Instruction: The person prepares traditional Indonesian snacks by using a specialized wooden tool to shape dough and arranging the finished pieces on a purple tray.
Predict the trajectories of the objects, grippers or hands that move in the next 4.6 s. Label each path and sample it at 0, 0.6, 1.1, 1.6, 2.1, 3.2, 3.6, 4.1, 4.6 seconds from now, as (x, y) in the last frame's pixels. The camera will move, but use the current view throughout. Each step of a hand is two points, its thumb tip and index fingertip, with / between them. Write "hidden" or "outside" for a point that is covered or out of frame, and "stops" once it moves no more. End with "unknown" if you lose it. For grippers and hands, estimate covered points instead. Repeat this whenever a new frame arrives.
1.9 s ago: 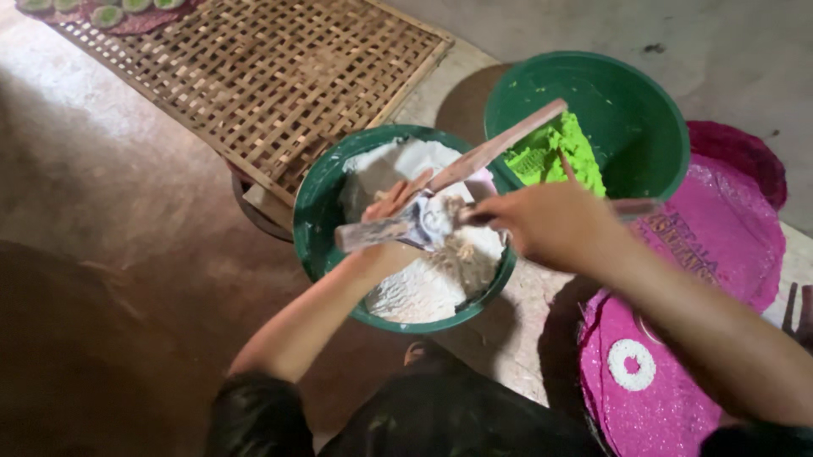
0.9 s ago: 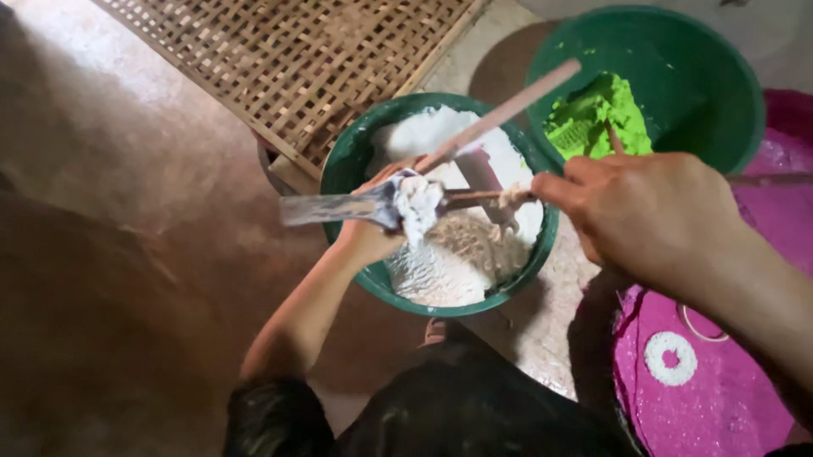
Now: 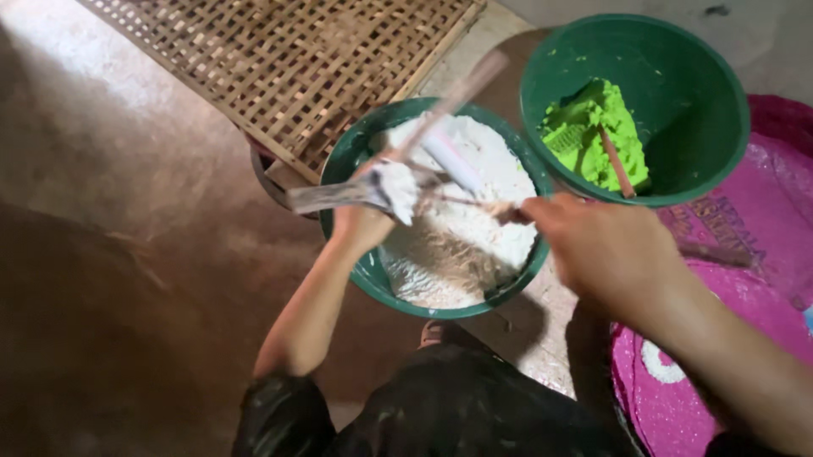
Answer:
wooden dough press body with brass nozzle: (391, 188) (407, 176) (341, 119) (578, 296) (687, 379) outside outside (759, 370) (726, 317)
wooden plunger with pink piston: (426, 129) (423, 87) (377, 45) outside (795, 435) outside outside outside (767, 312)
wooden-handled white dough spatula: (514, 212) (480, 220) (433, 250) (413, 275) stops
thin ring mold: (701, 314) (701, 314) (701, 314) (701, 314) (701, 314) (701, 314) (708, 331) (759, 323) (759, 323)
round magenta woven tray: (699, 368) (699, 368) (699, 368) (699, 368) (699, 368) outside stops
left hand: (414, 203)/(420, 178) (420, 190)/(411, 145) (375, 151)/(373, 141) (588, 309)/(595, 292) (713, 435)/(728, 410) (649, 343)/(633, 285) (669, 361)/(689, 344) (737, 246)/(787, 248) (667, 220)/(683, 222)
right hand: (551, 231)/(525, 212) (485, 229)/(475, 206) (468, 279)/(448, 238) outside (761, 447)/outside outside outside outside/(770, 446) (803, 344)/(775, 388)

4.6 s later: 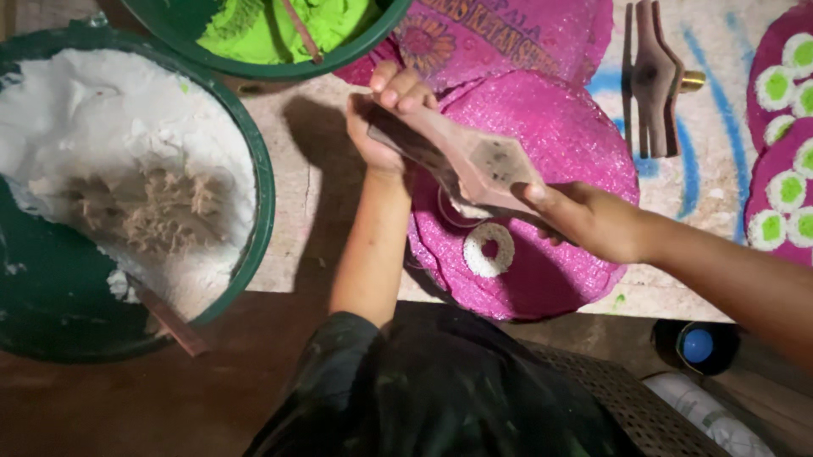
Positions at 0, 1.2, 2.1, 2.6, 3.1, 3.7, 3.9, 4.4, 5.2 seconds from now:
wooden dough press body with brass nozzle: (460, 188) (501, 195) (634, 180) (497, 159) (473, 146) (470, 143) (505, 147) (649, 223) (597, 363)
wooden plunger with pink piston: (493, 161) (544, 179) (690, 189) (535, 128) (505, 114) (498, 116) (538, 127) (689, 228) (626, 414)
thin ring mold: (465, 203) (465, 203) (476, 134) (472, 144) (472, 144) (472, 144) (472, 144) (477, 143) (495, 113)
left hand: (350, 102)/(374, 92) (423, 106)/(464, 96) (475, 166)/(483, 81) (409, 21)/(443, 53) (399, 45)/(413, 63) (396, 35)/(409, 57) (421, 59)/(453, 66) (489, 174)/(476, 97) outside/(658, 450)
right hand: (528, 187)/(538, 223) (597, 206)/(578, 208) (710, 255)/(643, 209) (563, 146)/(560, 198) (530, 135)/(551, 174) (523, 137)/(525, 150) (585, 143)/(575, 161) (694, 284)/(630, 248) (642, 456)/(694, 383)

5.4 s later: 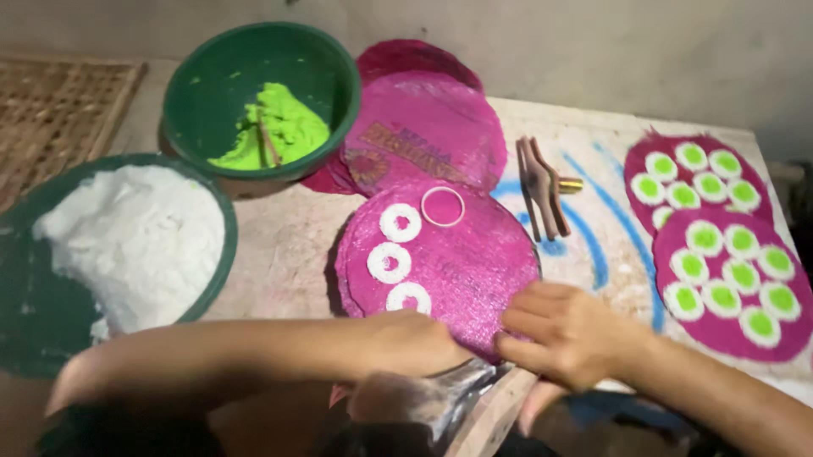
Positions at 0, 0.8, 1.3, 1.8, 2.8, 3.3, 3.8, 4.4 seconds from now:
wooden dough press body with brass nozzle: (438, 394) outside outside outside outside (20, 295) (10, 296) outside
wooden plunger with pink piston: (495, 413) (87, 292) outside outside outside (34, 232) (33, 230) (12, 239)
wooden-handled white dough spatula: (153, 333) (165, 345) (171, 351) (99, 235) (141, 226) (123, 251) (95, 276) (125, 249)
left hand: (450, 404)/(465, 385) outside outside outside outside (39, 298)/(5, 261) (29, 310)/outside (14, 310)/outside
right hand: (529, 426)/(518, 347) (138, 207)/(59, 220) (91, 358)/(108, 344) (34, 260)/(43, 257) (67, 236)/(69, 236) (1, 293)/outside outside (12, 242)/outside

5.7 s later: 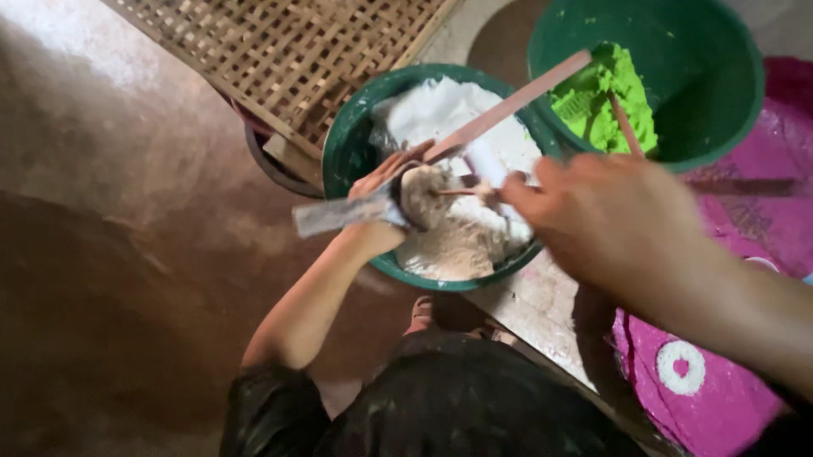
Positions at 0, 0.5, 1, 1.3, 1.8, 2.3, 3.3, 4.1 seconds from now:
wooden dough press body with brass nozzle: (409, 197) (379, 174) (408, 161) (385, 133) (538, 255) (733, 387) outside outside
wooden plunger with pink piston: (470, 137) (399, 101) (406, 62) (404, 71) (693, 236) outside outside outside
wooden-handled white dough spatula: (498, 193) (503, 173) (497, 193) (469, 226) (456, 223) stops
thin ring mold: (760, 269) (760, 269) (760, 269) (760, 269) (760, 269) (760, 269) (760, 269) (743, 324)
round magenta woven tray: (711, 368) (711, 368) (711, 368) (711, 368) (711, 368) (711, 368) (808, 372) outside
left hand: (421, 203)/(422, 156) (401, 169)/(385, 140) (425, 167)/(406, 128) (398, 152)/(362, 96) (536, 292)/(560, 273) (755, 428)/(774, 401) (721, 257)/(703, 251) (717, 350)/(755, 292)
right hand: (553, 209)/(532, 198) (533, 210)/(522, 172) (498, 206)/(493, 190) (484, 252)/(477, 230) (750, 211)/(697, 142) outside outside outside

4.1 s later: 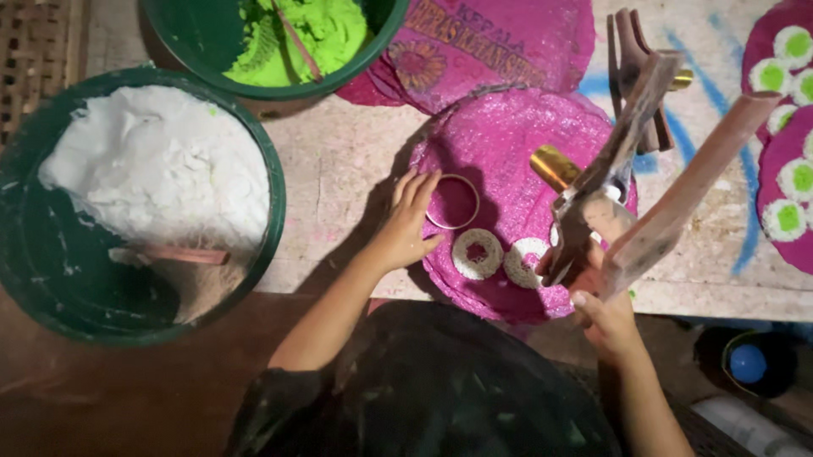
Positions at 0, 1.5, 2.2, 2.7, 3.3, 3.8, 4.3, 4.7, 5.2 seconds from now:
wooden dough press body with brass nozzle: (588, 201) (462, 201) (461, 206) (605, 183) (564, 186) (475, 146) (491, 142) (469, 153) (610, 139)
wooden plunger with pink piston: (645, 241) (486, 175) (485, 182) (667, 188) (613, 185) (502, 124) (517, 123) (488, 131) (652, 140)
thin ring mold: (451, 201) (451, 205) (451, 205) (464, 203) (478, 154) (473, 161) (473, 161) (473, 161) (479, 156)
left hand: (443, 237)/(434, 171) (370, 120)/(384, 117) (359, 123)/(390, 117) (455, 241)/(458, 172) (508, 147)/(497, 93) (380, 49)/(408, 66) (411, 56)/(426, 77) (390, 58)/(407, 81) (487, 186)/(474, 118)
right hand: (577, 296)/(583, 237) (515, 192)/(536, 236) (523, 202)/(528, 233) (697, 233)/(611, 227) (640, 214)/(589, 223) (534, 135)/(541, 175) (538, 139)/(550, 154) (516, 145)/(530, 176) (676, 181)/(622, 212)

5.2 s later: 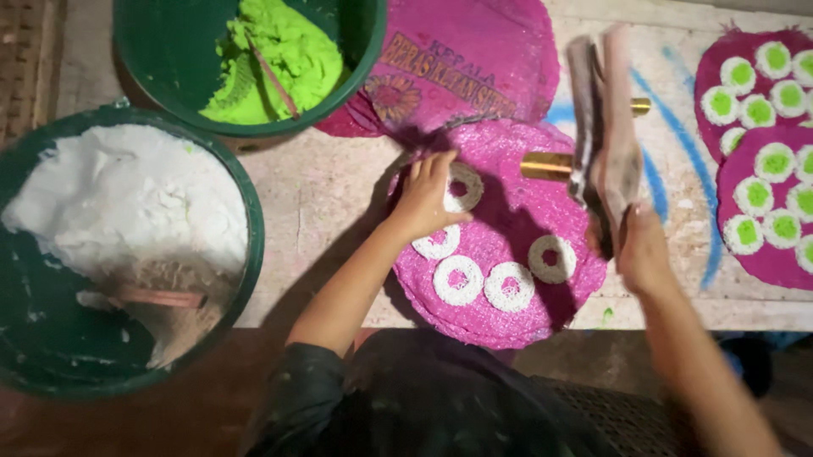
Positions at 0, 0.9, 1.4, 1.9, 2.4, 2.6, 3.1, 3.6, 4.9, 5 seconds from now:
wooden dough press body with brass nozzle: (582, 168) (611, 232) (630, 243) (516, 267) outside outside outside outside outside outside
wooden plunger with pink piston: (620, 168) (641, 248) (658, 260) (539, 307) outside outside (90, 422) outside outside outside
wooden-handled white dough spatula: (146, 297) (146, 297) (146, 297) (146, 297) (146, 297) (146, 297) (146, 297) (105, 302) (23, 294) outside
thin ring mold: (459, 187) (456, 189) (492, 226) (485, 223) (478, 220) stops
left hand: (467, 214)/(452, 149) (458, 218)/(457, 164) (503, 258)/(504, 207) (528, 327)/(538, 271) outside/(371, 450) outside/(222, 452) outside outside outside outside
right hand: (645, 207)/(598, 235) (657, 290)/(597, 271) (671, 303)/(609, 284) (579, 351)/(579, 290) outside outside (112, 410)/(106, 363) (85, 334)/(64, 292) (5, 336)/outside outside

